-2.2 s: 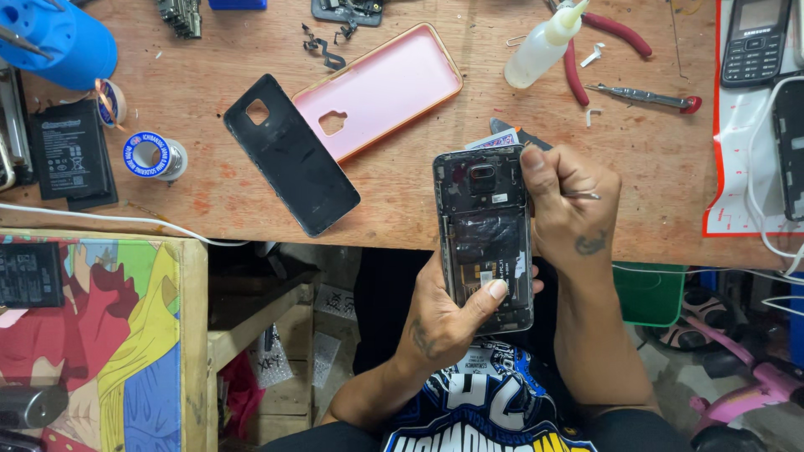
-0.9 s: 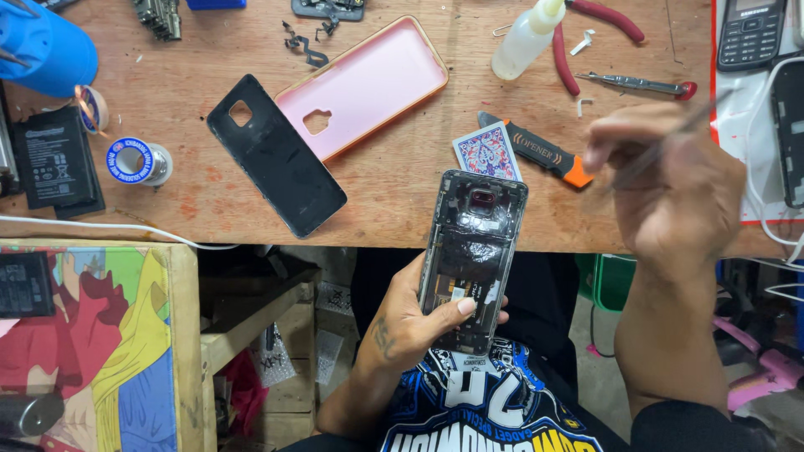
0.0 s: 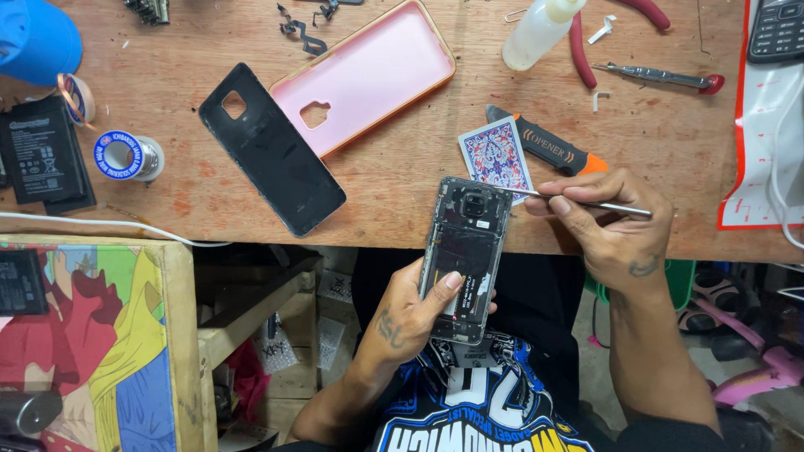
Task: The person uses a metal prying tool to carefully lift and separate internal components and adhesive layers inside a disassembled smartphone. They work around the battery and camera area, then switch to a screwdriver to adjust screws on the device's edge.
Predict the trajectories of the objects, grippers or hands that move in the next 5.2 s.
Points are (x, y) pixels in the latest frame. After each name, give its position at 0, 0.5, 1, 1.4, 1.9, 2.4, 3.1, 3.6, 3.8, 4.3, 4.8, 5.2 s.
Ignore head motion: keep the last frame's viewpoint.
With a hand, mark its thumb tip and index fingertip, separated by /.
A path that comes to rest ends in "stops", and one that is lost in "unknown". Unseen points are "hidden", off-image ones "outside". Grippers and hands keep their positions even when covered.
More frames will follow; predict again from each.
metal tweezers: (580, 202) (574, 199) (544, 204) (522, 189) (515, 187) (504, 181) (508, 188) stops
right hand: (561, 198)/(570, 196) (558, 197)/(571, 198) (558, 218)/(562, 202) (568, 220)/(546, 190) (565, 221)/(529, 187) (535, 201)/(517, 175) (559, 213)/(530, 190) (551, 210)/(523, 187) (550, 212)/(522, 189) (537, 202)/(521, 173) (539, 194)/(523, 172) (533, 195)/(526, 178)

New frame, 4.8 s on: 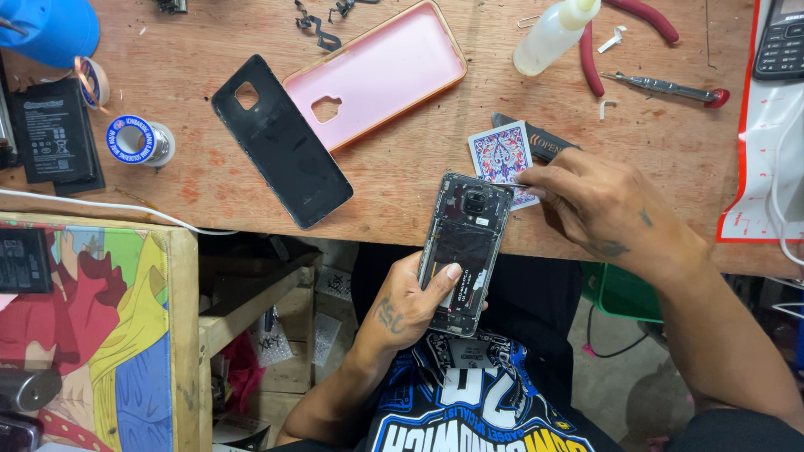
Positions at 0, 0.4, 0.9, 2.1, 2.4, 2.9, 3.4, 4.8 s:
metal tweezers: (515, 186) (514, 188) (521, 177) (487, 188) (475, 183) (471, 182) (471, 183) hidden
right hand: (540, 199)/(526, 176) (535, 199)/(528, 182) (533, 187)/(528, 164) (518, 215)/(497, 190) (506, 210)/(487, 187) (498, 207)/(481, 186) (498, 215)/(482, 191) (470, 186)/(453, 177)

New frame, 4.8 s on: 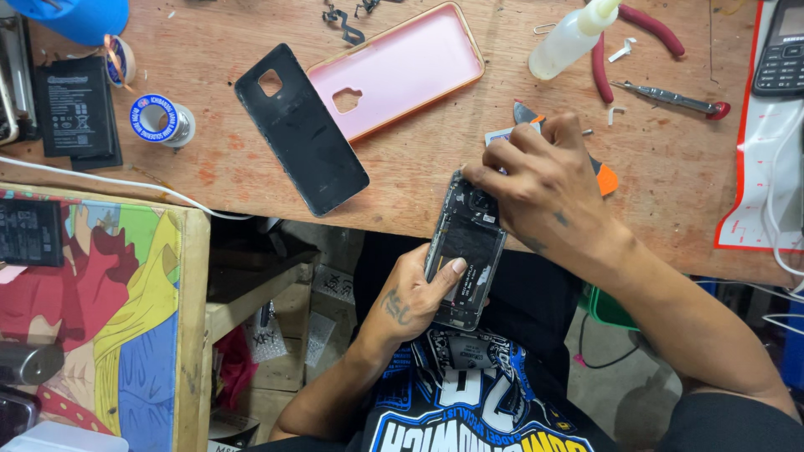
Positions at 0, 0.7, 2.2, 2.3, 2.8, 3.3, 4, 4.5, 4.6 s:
right hand: (484, 177)/(468, 168) (493, 194)/(468, 174) (536, 216)/(517, 185) (520, 210)/(506, 184) (535, 217)/(520, 187) (531, 216)/(512, 183) (546, 220)/(527, 185) (547, 223)/(526, 187) (535, 218)/(516, 184)

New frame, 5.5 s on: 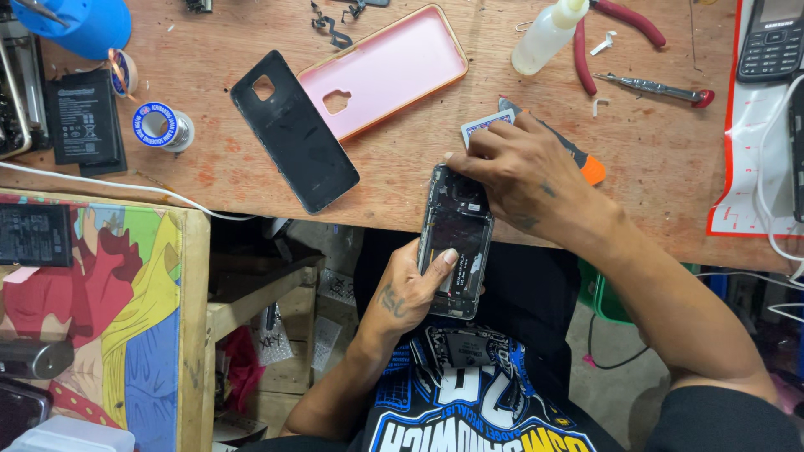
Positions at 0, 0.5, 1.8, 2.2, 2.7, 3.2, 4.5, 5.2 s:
opened smartphone: (457, 242) (457, 240) (461, 252) (463, 254) (460, 254) (466, 260) (395, 166) (383, 164)
metal tweezers: (496, 161) (498, 151) (524, 171) (541, 159) (548, 185) hidden hidden (523, 146)
patterned playing card: (487, 126) (487, 126) (487, 126) (487, 126) (487, 126) (487, 126) (487, 126) (505, 160)
left hand: (453, 253)/(460, 263) (452, 251)/(464, 257) (455, 272)/(465, 269) (455, 271)/(468, 263) (449, 269)/(467, 259) (461, 273)/(472, 270) (404, 187)/(409, 172) (393, 189)/(397, 169)
right hand: (474, 183)/(450, 162) (484, 180)/(487, 148) (480, 174)/(502, 181) (501, 182)/(491, 176) (503, 240)/(483, 172) (510, 152)/(504, 179) (540, 176)/(521, 131) (502, 175)/(525, 140)

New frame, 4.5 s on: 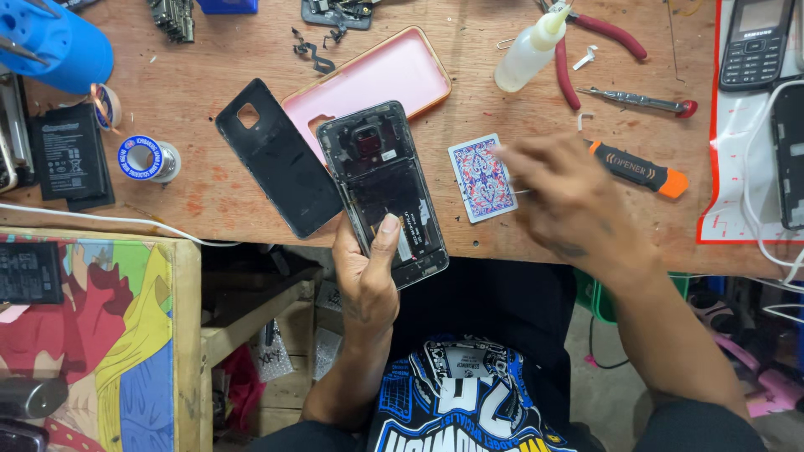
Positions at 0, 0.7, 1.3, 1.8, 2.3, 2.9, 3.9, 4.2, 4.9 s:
opened smartphone: (382, 196) (369, 194) (365, 204) (358, 220) (363, 224) (349, 222) (304, 224) (303, 223) (316, 217)
metal tweezers: hidden (509, 167) (515, 195) (518, 232) (539, 221) (599, 172) (572, 222) (522, 194) hidden
patterned playing card: (482, 178) (492, 189) (486, 196) (485, 211) (498, 227) (532, 151) (536, 202) (491, 168) (460, 166)
left hand: (391, 217)/(397, 200) (380, 220)/(384, 198) (375, 229)/(380, 205) (368, 246)/(372, 218) (373, 250)/(378, 221) (360, 248)/(365, 226) (321, 250)/(321, 221) (321, 252)/(318, 221) (331, 247)/(330, 218)
right hand: (527, 199)/(505, 158) (490, 195)/(512, 160) (482, 223)/(515, 188) (517, 232)/(499, 221) (517, 252)/(535, 213) (564, 164)/(554, 149) (558, 222)/(560, 214) (504, 179)/(503, 156) (488, 199)/(472, 179)

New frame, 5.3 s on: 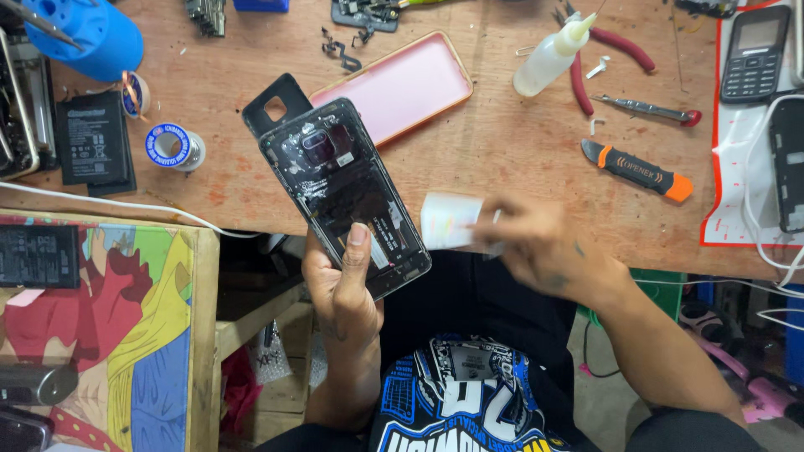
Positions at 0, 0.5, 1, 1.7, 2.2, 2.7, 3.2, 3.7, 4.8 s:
opened smartphone: (344, 200) (374, 191) (458, 176) (457, 169) (456, 171) (395, 188) (339, 186) (391, 137) (417, 146)
metal tweezers: hidden (585, 212) (682, 120) (672, 93) (667, 97) stops
patterned playing card: (457, 222) (529, 214) (628, 142) (642, 136) stops
pink phone case: (396, 88) (396, 88) (396, 88) (396, 88) (396, 88) (393, 78) (442, 113) (478, 115) (478, 115)
red-capped precision screwdriver: (649, 108) (649, 108) (649, 108) (649, 108) (691, 74) (450, 113) (485, 156) (535, 126) (545, 74)
left hand: (360, 226)/(361, 198) (387, 215)/(385, 185) (463, 192)/(471, 177) (460, 187)/(470, 170) (463, 190)/(469, 175) (402, 213)/(404, 188) (342, 205)/(352, 189) (408, 158)/(409, 138) (373, 156)/(445, 131)
right hand: (498, 232)/(471, 217) (552, 221)/(542, 196) (642, 147)/(657, 114) (652, 119)/(644, 71) (692, 86)/(696, 74) (452, 134)/(439, 79) (486, 163)/(489, 151) (510, 161)/(511, 133) (511, 100)/(522, 86)

